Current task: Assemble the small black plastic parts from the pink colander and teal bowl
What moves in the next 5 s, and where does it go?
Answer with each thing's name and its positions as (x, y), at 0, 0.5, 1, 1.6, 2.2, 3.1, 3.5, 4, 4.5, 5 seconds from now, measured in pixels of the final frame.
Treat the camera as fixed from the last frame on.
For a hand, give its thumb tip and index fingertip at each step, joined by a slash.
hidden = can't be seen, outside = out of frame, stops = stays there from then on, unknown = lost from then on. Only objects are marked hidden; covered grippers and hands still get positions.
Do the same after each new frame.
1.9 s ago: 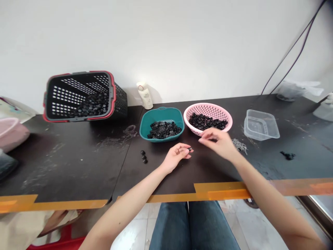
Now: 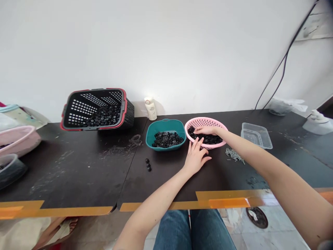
small black plastic cap: hidden (205, 135) (193, 151) (196, 152) (193, 154) (192, 154) (191, 154) (190, 153) (190, 153) (188, 157)
left hand: (211, 159)/(208, 155) (211, 157)/(208, 152) (189, 156)/(187, 152) (190, 158)/(188, 149) (190, 159)/(192, 153) (191, 159)/(191, 153) (192, 158)/(191, 155) (191, 158)/(187, 153) (191, 157)/(186, 158) (192, 160)/(185, 156)
right hand: (195, 134)/(195, 136) (208, 136)/(204, 132) (194, 149)/(193, 145) (197, 146)/(194, 147) (194, 149)/(193, 151) (193, 150)/(194, 154) (193, 150)/(191, 153) (193, 151)/(191, 151) (193, 152)/(191, 151) (191, 156)/(188, 156)

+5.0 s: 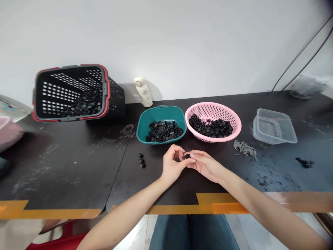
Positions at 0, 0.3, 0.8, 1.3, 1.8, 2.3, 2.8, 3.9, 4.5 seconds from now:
small black plastic wheel with metal pin: (186, 156) (190, 153) (189, 154) (190, 155) (189, 157) (189, 156) (188, 154) (182, 156) (150, 162)
small black plastic cap: (188, 156) (192, 153) (191, 154) (191, 155) (190, 156) (190, 156) (189, 154) (184, 156) (150, 162)
left hand: (193, 160)/(184, 154) (191, 158)/(191, 151) (190, 160)/(191, 152) (191, 161)/(191, 153) (190, 162)/(191, 154) (191, 162)/(192, 154) (191, 159)/(191, 152) (191, 164)/(193, 156) (144, 162)/(145, 153)
right hand: (192, 156)/(188, 154) (195, 152)/(193, 148) (194, 154)/(191, 152) (193, 156)/(192, 153) (192, 157)/(188, 160) (192, 157)/(190, 163) (191, 154)/(188, 157) (188, 162)/(187, 163) (183, 166)/(181, 164)

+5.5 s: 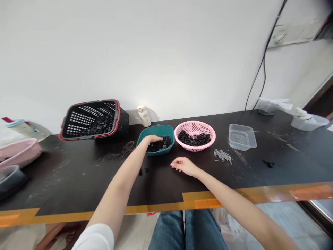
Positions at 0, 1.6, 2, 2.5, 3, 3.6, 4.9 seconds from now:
small black plastic wheel: hidden hidden (168, 142) (163, 142) (180, 161) (178, 161) (177, 159)
thin metal pin: hidden hidden hidden hidden (216, 159) (187, 157) (179, 157)
right hand: (172, 165)/(172, 167) (172, 165)/(171, 167) (172, 165)/(171, 167) (172, 168)/(172, 168) (216, 159)/(215, 159) (189, 160)/(189, 159) (182, 155)/(182, 155)

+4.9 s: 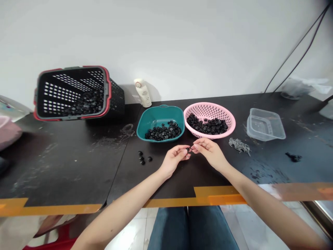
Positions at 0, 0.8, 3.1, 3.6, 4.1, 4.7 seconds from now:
small black plastic wheel: (188, 150) (189, 151) hidden hidden (102, 217) (108, 206)
left hand: (187, 151)/(189, 147) (189, 151)/(189, 154) unknown
right hand: (196, 146)/(194, 144) (192, 153)/(189, 147) unknown

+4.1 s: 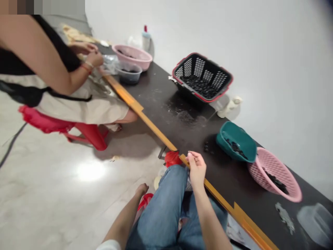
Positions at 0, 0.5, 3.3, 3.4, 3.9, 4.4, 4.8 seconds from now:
small black plastic wheel: (189, 153) (184, 150) (176, 151) (174, 147) (197, 184) (255, 223) (256, 184)
left hand: (148, 189)/(147, 186) (150, 177)/(148, 175) (152, 178)/(153, 178) (152, 173)/(153, 174) (184, 190)/(182, 182) (251, 224)/(240, 213) (263, 182)/(252, 181)
right hand: (189, 155)/(189, 153) (182, 150)/(185, 149) (175, 152)/(178, 153) (173, 148)/(175, 149) (197, 188)/(196, 183) (255, 233)/(251, 221) (254, 187)/(253, 185)

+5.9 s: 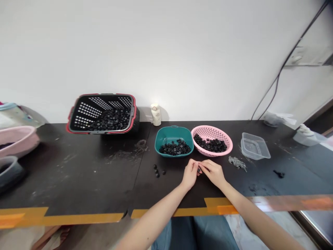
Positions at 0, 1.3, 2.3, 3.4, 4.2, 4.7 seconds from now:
small black plastic wheel: (199, 169) (201, 160) stops
small black plastic cap: hidden hidden hidden (204, 153) (202, 159) (202, 159)
left hand: (198, 162)/(198, 167) (200, 157)/(199, 161) stops
right hand: (202, 167)/(198, 163) (206, 161)/(205, 158) (203, 162)/(203, 161) (208, 152)/(204, 148) (205, 158)/(201, 156) (205, 159)/(202, 156)

